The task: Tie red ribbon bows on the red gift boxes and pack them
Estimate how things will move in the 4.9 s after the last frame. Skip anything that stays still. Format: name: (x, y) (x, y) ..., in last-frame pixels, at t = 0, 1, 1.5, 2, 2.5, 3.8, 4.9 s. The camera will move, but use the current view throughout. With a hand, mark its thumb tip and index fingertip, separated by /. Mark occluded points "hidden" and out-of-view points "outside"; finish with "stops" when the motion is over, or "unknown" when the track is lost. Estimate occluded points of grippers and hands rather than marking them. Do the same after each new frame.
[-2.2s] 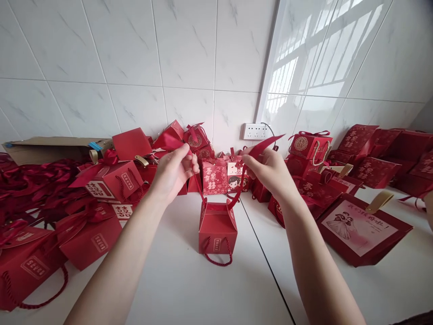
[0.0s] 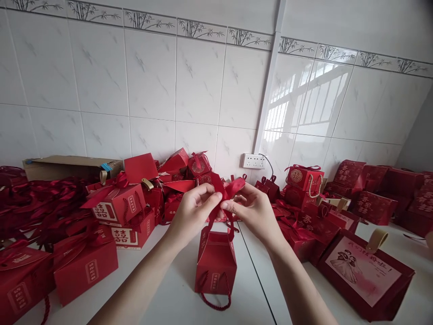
red gift box with rope handles: (216, 265) (216, 265) (216, 265) (216, 265) (216, 265) (214, 276) (214, 275)
red satin ribbon: (224, 193) (218, 199) (218, 197) (218, 196) (224, 196) (216, 249) (215, 263)
left hand: (224, 193)/(220, 204) (214, 187)/(216, 194) (217, 189)/(224, 191) (214, 188)/(218, 194) (217, 189)/(221, 193) (207, 245)/(194, 262) (196, 269)/(179, 272)
right hand: (221, 202)/(226, 198) (224, 206)/(228, 201) (228, 201)/(222, 194) (225, 195)/(219, 187) (240, 186)/(249, 172) (220, 247)/(232, 257) (236, 267)/(249, 272)

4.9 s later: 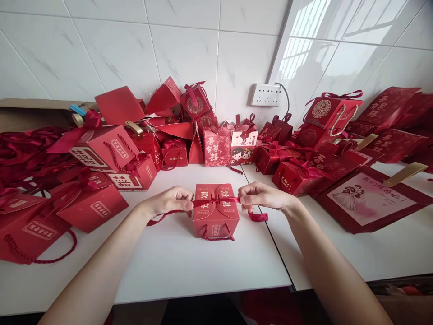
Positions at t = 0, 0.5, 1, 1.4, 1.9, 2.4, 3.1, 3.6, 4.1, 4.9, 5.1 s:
red gift box with rope handles: (216, 212) (216, 214) (218, 215) (221, 219) (223, 219) (224, 221) (223, 220) (222, 221) (227, 224) stops
red satin ribbon: (216, 200) (217, 201) (210, 194) (210, 193) (213, 191) (215, 188) (213, 191) (211, 193) (214, 193) (222, 194) (222, 195)
left hand: (197, 207)/(182, 209) (199, 206)/(186, 211) (197, 209)/(196, 202) (202, 193)/(198, 193) (197, 200)/(199, 199) (214, 187)/(218, 191) (212, 178)/(207, 179) (213, 190)/(211, 188) (216, 191)/(211, 196) (223, 189)/(217, 192) (222, 186)/(217, 192)
right hand: (238, 203)/(251, 206) (239, 199)/(242, 202) (218, 192)/(209, 196) (218, 190)/(210, 190) (218, 191)/(221, 184) (220, 189)/(214, 192) (216, 192)/(227, 189) (217, 193)/(227, 193) (223, 192)/(227, 190) (229, 190)/(229, 193) (233, 193)/(227, 195)

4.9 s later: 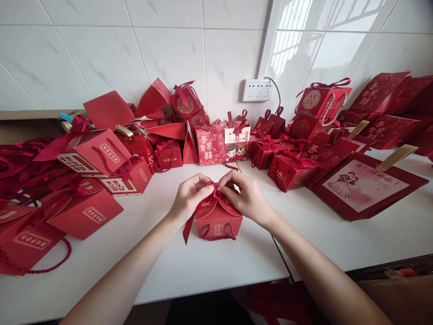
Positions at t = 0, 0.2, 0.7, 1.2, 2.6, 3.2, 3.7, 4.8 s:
left hand: (215, 186)/(210, 189) (213, 183)/(210, 189) (210, 181)/(206, 187) (207, 183)/(200, 190) (203, 192)/(190, 204) (205, 198)/(190, 208) (202, 207)/(187, 207) (197, 188)/(195, 193)
right hand: (221, 187)/(221, 190) (225, 189)/(219, 192) (223, 195)/(221, 197) (229, 189)/(224, 194) (234, 177)/(248, 202) (225, 192)/(241, 200) (231, 194)/(243, 203) (234, 181)/(236, 189)

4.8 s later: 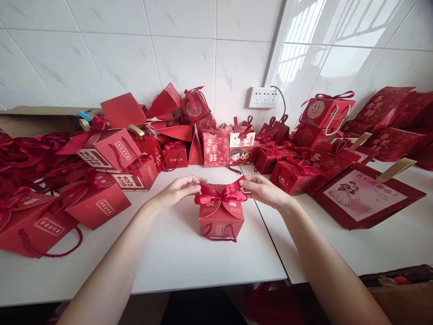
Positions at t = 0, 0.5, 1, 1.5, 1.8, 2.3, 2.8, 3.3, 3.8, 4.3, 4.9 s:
red gift box with rope handles: (221, 214) (220, 220) (219, 225) (220, 226) (219, 226) (220, 225) (220, 227) (226, 225) (208, 226) (210, 213) (217, 218)
red satin ribbon: (221, 197) (219, 204) (217, 209) (220, 208) (217, 208) (219, 209) (219, 210) (223, 209) (211, 206) (211, 194) (212, 195)
left hand: (203, 187)/(200, 192) (210, 183)/(203, 189) (208, 179)/(202, 183) (220, 199)/(218, 198) (196, 199)/(181, 208) (203, 225)/(186, 223) (201, 224)/(186, 220) (193, 181)/(199, 185) (190, 173)/(191, 177) (196, 184)/(197, 182) (218, 206)/(218, 184)
right hand: (238, 182)/(239, 191) (231, 178)/(235, 188) (227, 180)/(233, 189) (229, 175)/(233, 186) (241, 202)/(254, 215) (235, 216)/(253, 215) (240, 217)/(257, 212) (254, 241)/(265, 217) (239, 225)/(253, 212) (226, 191)/(236, 199) (218, 224)/(218, 204)

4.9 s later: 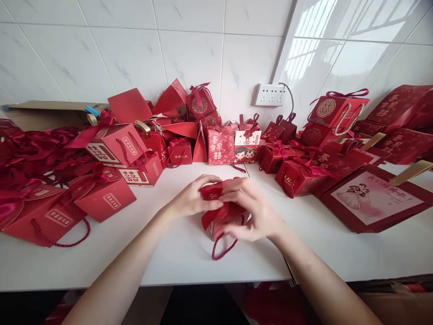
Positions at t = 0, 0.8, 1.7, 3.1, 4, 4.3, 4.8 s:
red satin ribbon: (216, 192) (221, 198) (223, 200) (221, 193) stops
left hand: (223, 204)/(223, 181) (223, 191)/(221, 193) (224, 197)/(221, 200) (212, 186)/(209, 183) (209, 185)/(208, 188) (205, 186)/(209, 186) (205, 183)/(204, 183)
right hand: (224, 221)/(223, 201) (242, 229)/(228, 224) (236, 213)/(259, 214) (235, 171)/(247, 191) (232, 175)/(242, 195) stops

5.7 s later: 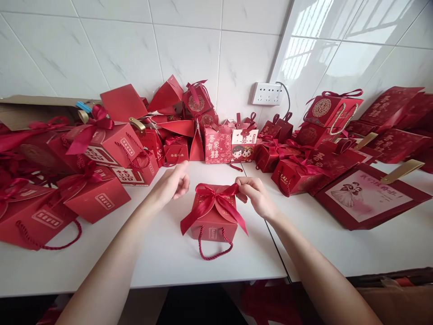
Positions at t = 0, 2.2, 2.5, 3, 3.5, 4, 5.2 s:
red gift box with rope handles: (214, 215) (218, 204) (218, 205) (220, 208) (221, 206) (223, 205) (218, 180)
red satin ribbon: (215, 196) (219, 187) stops
left hand: (191, 163)/(186, 189) (214, 188)/(209, 191) (211, 196)/(204, 199) (202, 208)/(195, 212) (200, 195)/(193, 203) (210, 180)/(202, 189) (220, 202)/(223, 204)
right hand: (238, 188)/(247, 198) (232, 193)/(229, 199) (235, 197)/(230, 201) (238, 201)/(250, 208) (245, 190)/(250, 196) (238, 220)/(231, 167) (223, 204)/(238, 157)

